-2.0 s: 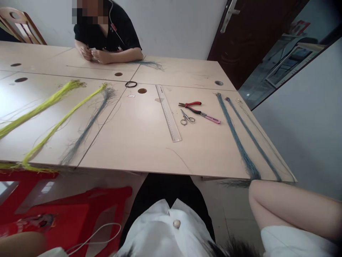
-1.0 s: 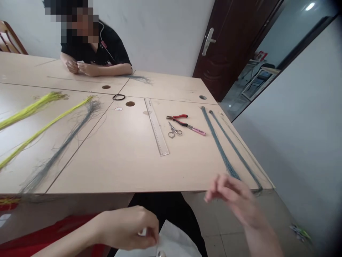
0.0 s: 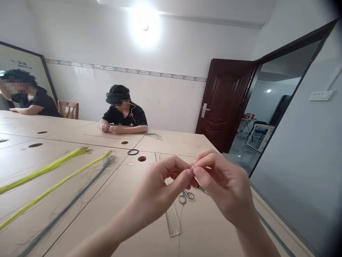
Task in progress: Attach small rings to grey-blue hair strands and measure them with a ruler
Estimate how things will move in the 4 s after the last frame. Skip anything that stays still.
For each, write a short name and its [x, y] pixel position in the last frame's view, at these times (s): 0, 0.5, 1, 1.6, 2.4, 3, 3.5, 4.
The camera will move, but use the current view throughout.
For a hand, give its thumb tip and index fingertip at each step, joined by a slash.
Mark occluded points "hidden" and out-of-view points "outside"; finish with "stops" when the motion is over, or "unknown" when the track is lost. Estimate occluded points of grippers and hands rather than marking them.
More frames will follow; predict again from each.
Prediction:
thin grey-blue hair strand: [181, 218] [179, 212] [177, 226] [182, 213] [191, 215] [187, 214] [186, 216] [189, 217]
left hand: [194, 170]/[195, 181] [191, 173]/[191, 186] [187, 180]/[191, 191] [195, 175]/[193, 189] [190, 177]/[193, 182] [185, 176]/[191, 182] [185, 176]/[192, 183] [190, 181]/[194, 190]
right hand: [196, 169]/[199, 181] [200, 171]/[199, 180] [198, 174]/[196, 182] [196, 169]/[194, 175] [197, 169]/[195, 179] [200, 174]/[198, 178] [198, 176]/[198, 178] [200, 181]/[201, 185]

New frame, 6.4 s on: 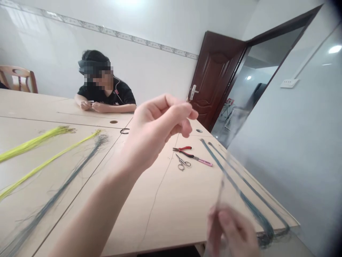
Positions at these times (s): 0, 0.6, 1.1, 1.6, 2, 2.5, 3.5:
clear plastic ruler: hidden [327, 118] [292, 127] [291, 130] [289, 131] [289, 132] [295, 132]
thin grey-blue hair strand: [158, 191] [198, 163] [214, 160] [222, 161] [222, 162] [224, 161] [227, 163]
left hand: [188, 109]/[190, 119] [213, 126]/[210, 135] [218, 131]/[217, 142] [225, 137]/[231, 140] [228, 137]/[231, 142] [228, 140]/[236, 143] [233, 144]/[235, 149]

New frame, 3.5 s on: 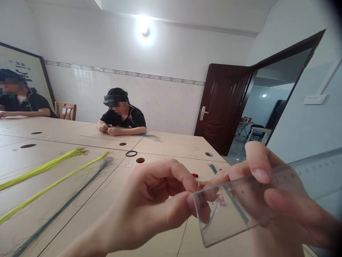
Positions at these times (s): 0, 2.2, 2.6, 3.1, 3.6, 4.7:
clear plastic ruler: [278, 193] [267, 172] [264, 180] [272, 201] [271, 200] [277, 201]
thin grey-blue hair strand: [186, 228] [179, 222] [177, 222] [187, 228] [187, 232] [189, 237]
left hand: [202, 195]/[201, 205] [197, 178]/[197, 188] [193, 171]/[191, 180] [200, 193]/[208, 203] [202, 198]/[206, 206] [210, 207]/[216, 216]
right hand: [273, 192]/[266, 186] [319, 146]/[290, 144] [255, 173]/[249, 166] [271, 188]/[268, 189] [275, 189]/[271, 188] [269, 182]/[267, 187]

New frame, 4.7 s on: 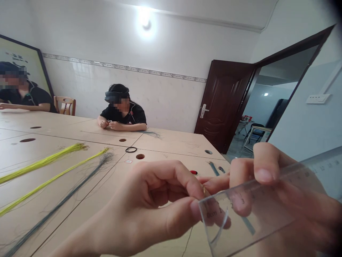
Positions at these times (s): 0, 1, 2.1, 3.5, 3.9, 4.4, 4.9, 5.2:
clear plastic ruler: [283, 200] [162, 193] [165, 198] stops
thin grey-blue hair strand: [190, 234] [144, 205] [167, 226] [182, 233] [181, 235] [181, 235] [178, 239] [181, 239]
left hand: [212, 204]/[219, 214] [132, 139]/[133, 148] [185, 179]/[188, 188] [196, 183]/[202, 188] [193, 183]/[205, 192] [191, 182]/[204, 192] [190, 186]/[202, 195] [195, 188]/[204, 199]
right hand: [274, 180]/[272, 185] [153, 195]/[159, 205] [193, 171]/[192, 178] [203, 180]/[206, 189] [205, 183]/[209, 189] [207, 188]/[211, 190] [212, 176]/[210, 193] [212, 177]/[217, 199]

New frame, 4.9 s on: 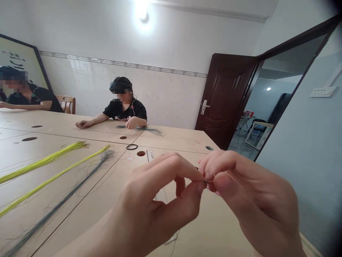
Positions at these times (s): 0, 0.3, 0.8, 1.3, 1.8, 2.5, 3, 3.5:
thin grey-blue hair strand: [177, 236] [181, 236] [184, 235] [185, 235] [186, 236] [186, 235] [184, 237] [183, 241]
left hand: [191, 182]/[203, 191] [196, 184]/[205, 196] [198, 185]/[209, 196] [199, 184]/[213, 197] [199, 188]/[210, 201] [198, 188]/[205, 202] [197, 186]/[205, 199] [192, 188]/[202, 202]
right hand: [214, 172]/[211, 189] [213, 172]/[218, 195] [214, 174]/[219, 197] [212, 176]/[218, 197] [214, 180]/[221, 202] [213, 179]/[219, 199] [212, 180]/[221, 202] [212, 180]/[221, 203]

